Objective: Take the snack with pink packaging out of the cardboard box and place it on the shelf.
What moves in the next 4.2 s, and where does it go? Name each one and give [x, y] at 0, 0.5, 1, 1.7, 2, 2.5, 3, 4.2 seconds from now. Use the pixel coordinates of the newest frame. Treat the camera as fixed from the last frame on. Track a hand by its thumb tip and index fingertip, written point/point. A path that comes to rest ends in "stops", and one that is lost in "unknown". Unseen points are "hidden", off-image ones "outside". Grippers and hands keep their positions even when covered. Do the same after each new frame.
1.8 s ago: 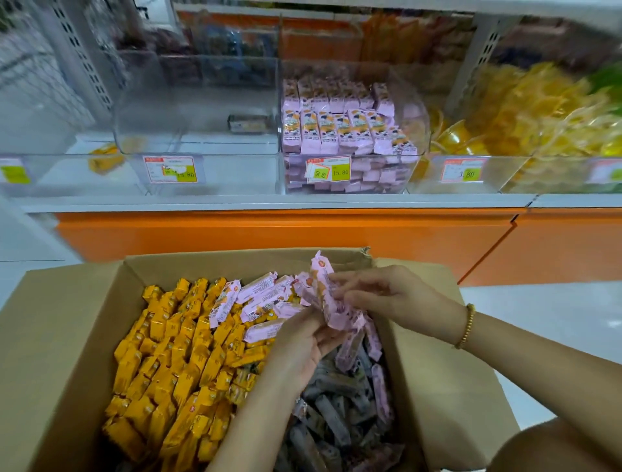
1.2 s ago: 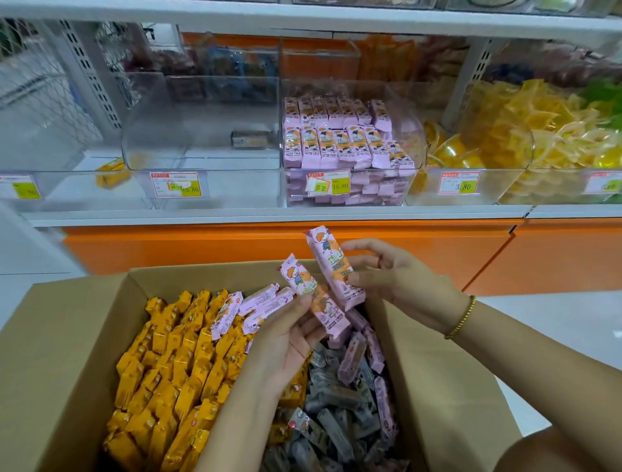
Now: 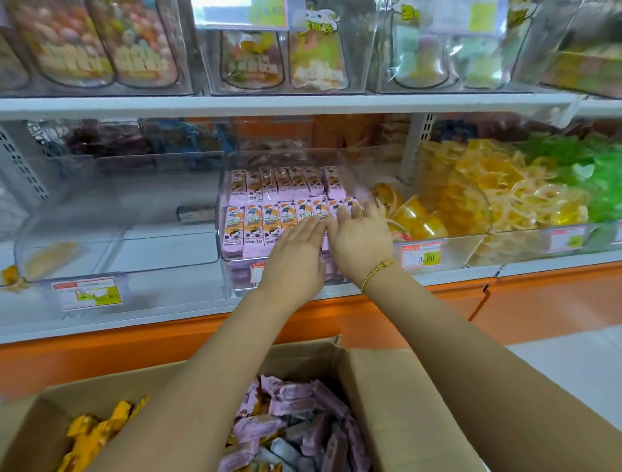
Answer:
pink snack packet: [354, 207] [361, 218] stops
pink snack packet: hidden hidden hidden [298, 413] [267, 404] [241, 400] [268, 319] [236, 180]
pink snack packet: hidden outside [329, 468] [311, 466] [297, 412] [262, 413] [283, 330] [254, 170]
left hand: [321, 252]/[325, 208] [255, 354]/[246, 384] outside/[273, 469] [293, 423]/[287, 419] [257, 426]/[259, 406] [239, 398]/[248, 407] [273, 345]/[287, 323] [220, 174]/[226, 168]
right hand: [338, 223]/[344, 231] [294, 313]/[311, 325] outside [309, 451]/[305, 460] [293, 426]/[297, 413] [292, 421]/[280, 370] [267, 378]/[293, 331] [251, 168]/[253, 177]

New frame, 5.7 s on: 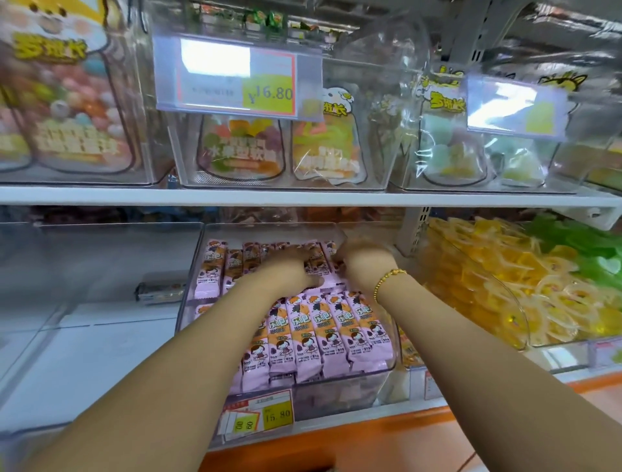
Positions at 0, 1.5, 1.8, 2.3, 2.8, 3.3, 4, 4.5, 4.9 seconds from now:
pink snack packet: hidden outside outside outside outside outside [232, 258] [233, 253] [233, 253]
pink snack packet: hidden outside outside outside outside outside [249, 252] [254, 251] [254, 251]
left hand: [325, 275]/[312, 243] outside outside outside outside outside [189, 363]/[187, 332] [78, 441]/outside outside
right hand: [346, 266]/[340, 261] outside outside outside outside outside [206, 295]/[248, 266] [177, 333]/[200, 360] outside

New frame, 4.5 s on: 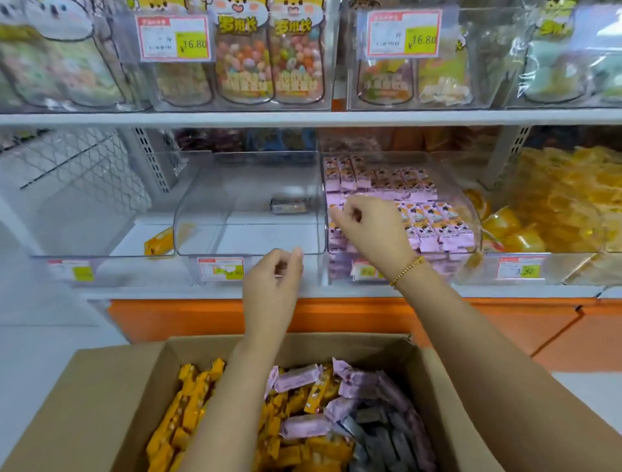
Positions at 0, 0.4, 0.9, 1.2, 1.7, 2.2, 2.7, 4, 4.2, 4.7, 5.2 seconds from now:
pink snack packet: [306, 426] [306, 426] [313, 430] [318, 436] [296, 406] [300, 367] [280, 348] [374, 172] stops
pink snack packet: [341, 407] [338, 415] [330, 409] [332, 414] [328, 388] [326, 370] [312, 315] [387, 167] [390, 173] stops
pink snack packet: hidden hidden hidden hidden hidden hidden hidden hidden [359, 373] [347, 399] [356, 395]
left hand: [297, 252]/[302, 270] [267, 437]/[267, 429] [296, 426]/[303, 407] [300, 431]/[305, 419] [301, 424]/[298, 409] [304, 400]/[312, 374] [292, 368]/[292, 333] [334, 240]/[330, 218] [323, 249]/[327, 238] [265, 432]/[257, 418] [263, 464]/[256, 439]
right hand: [335, 208]/[350, 224] [340, 411]/[338, 403] [333, 423]/[330, 390] [343, 426]/[334, 403] [322, 382]/[317, 385] [320, 362]/[322, 350] [316, 317]/[321, 302] [371, 168]/[380, 192] [384, 181]/[386, 188] [353, 383]/[351, 370] [361, 388]/[359, 394]

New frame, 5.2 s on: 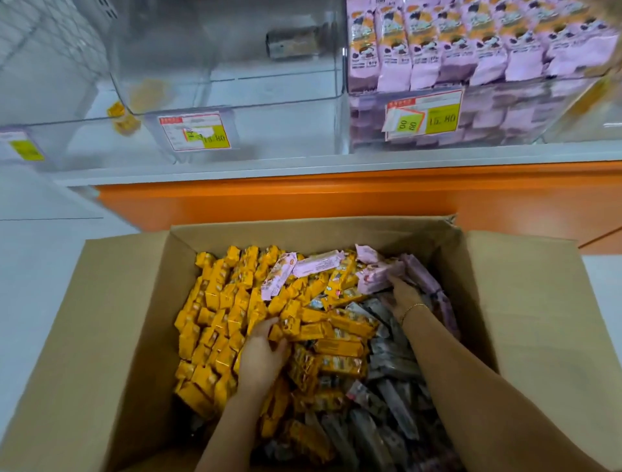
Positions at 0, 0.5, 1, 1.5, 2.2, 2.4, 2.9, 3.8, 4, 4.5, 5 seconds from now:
pink snack packet: [380, 276] [328, 268] [257, 270] [238, 261] [243, 235] [267, 205] [304, 203] outside outside outside outside
left hand: [285, 336]/[277, 315] [309, 291]/[302, 286] [216, 275]/[237, 268] [215, 278]/[226, 253] [241, 260]/[245, 222] [258, 225]/[264, 188] [305, 243]/[306, 229] [364, 59]/outside [353, 51]/[343, 1] [359, 82]/[370, 30] [331, 339]/[328, 324]
right hand: [386, 270]/[384, 275] [341, 259]/[339, 265] [252, 296]/[285, 247] [240, 268]/[292, 268] [264, 234]/[258, 227] [289, 196]/[292, 166] [335, 197]/[320, 152] outside outside outside [412, 318]/[420, 321]

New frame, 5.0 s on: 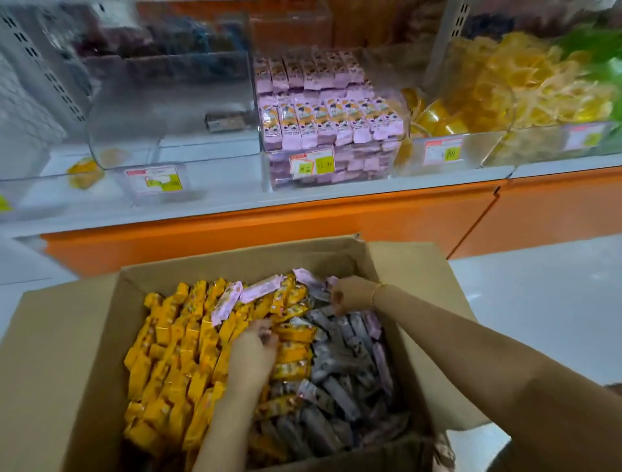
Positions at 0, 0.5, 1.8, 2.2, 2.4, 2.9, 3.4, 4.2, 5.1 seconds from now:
pink snack packet: [226, 303] [226, 303] [233, 292] [245, 288] [246, 280] [207, 183] [292, 101] [268, 114] [268, 114]
pink snack packet: hidden hidden [295, 294] [279, 274] [267, 269] [237, 176] [313, 99] [288, 113] [288, 113]
left hand: [274, 336]/[271, 326] [278, 409]/[272, 394] [238, 305]/[236, 310] [242, 291]/[252, 290] [248, 288]/[253, 280] [236, 196]/[238, 180] [279, 148]/[275, 129] [257, 268]/[263, 283] [259, 292]/[256, 279]
right hand: [336, 311]/[343, 312] [363, 413]/[368, 409] [300, 291]/[294, 282] [275, 260]/[272, 257] [258, 255]/[254, 248] [230, 211]/[230, 142] [293, 98]/[322, 85] [300, 242]/[310, 252] [309, 294]/[311, 284]

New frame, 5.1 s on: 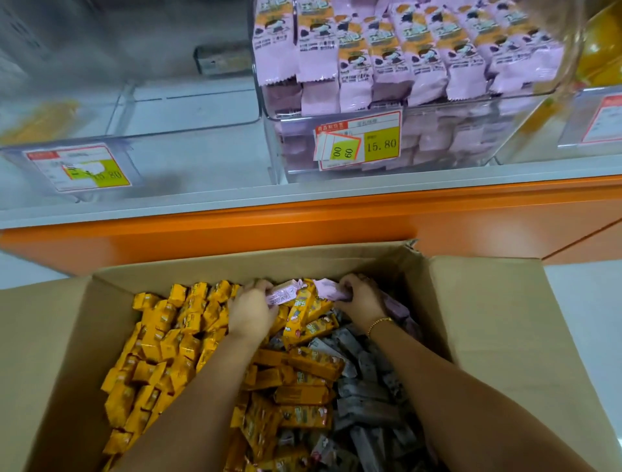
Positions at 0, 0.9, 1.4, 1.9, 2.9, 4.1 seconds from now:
pink snack packet: [284, 292] [222, 339] [213, 382] [227, 337] [349, 36] [321, 41]
pink snack packet: [331, 289] [244, 305] [294, 372] [270, 304] [381, 30] [359, 36]
left hand: [273, 301]/[270, 282] [210, 363]/[232, 326] [189, 432]/[228, 386] [200, 393]/[237, 357] [326, 73]/outside [418, 346]/[413, 357]
right hand: [336, 305]/[341, 293] [240, 346]/[224, 320] [292, 414]/[246, 379] [204, 323]/[209, 265] outside [444, 337]/[440, 284]

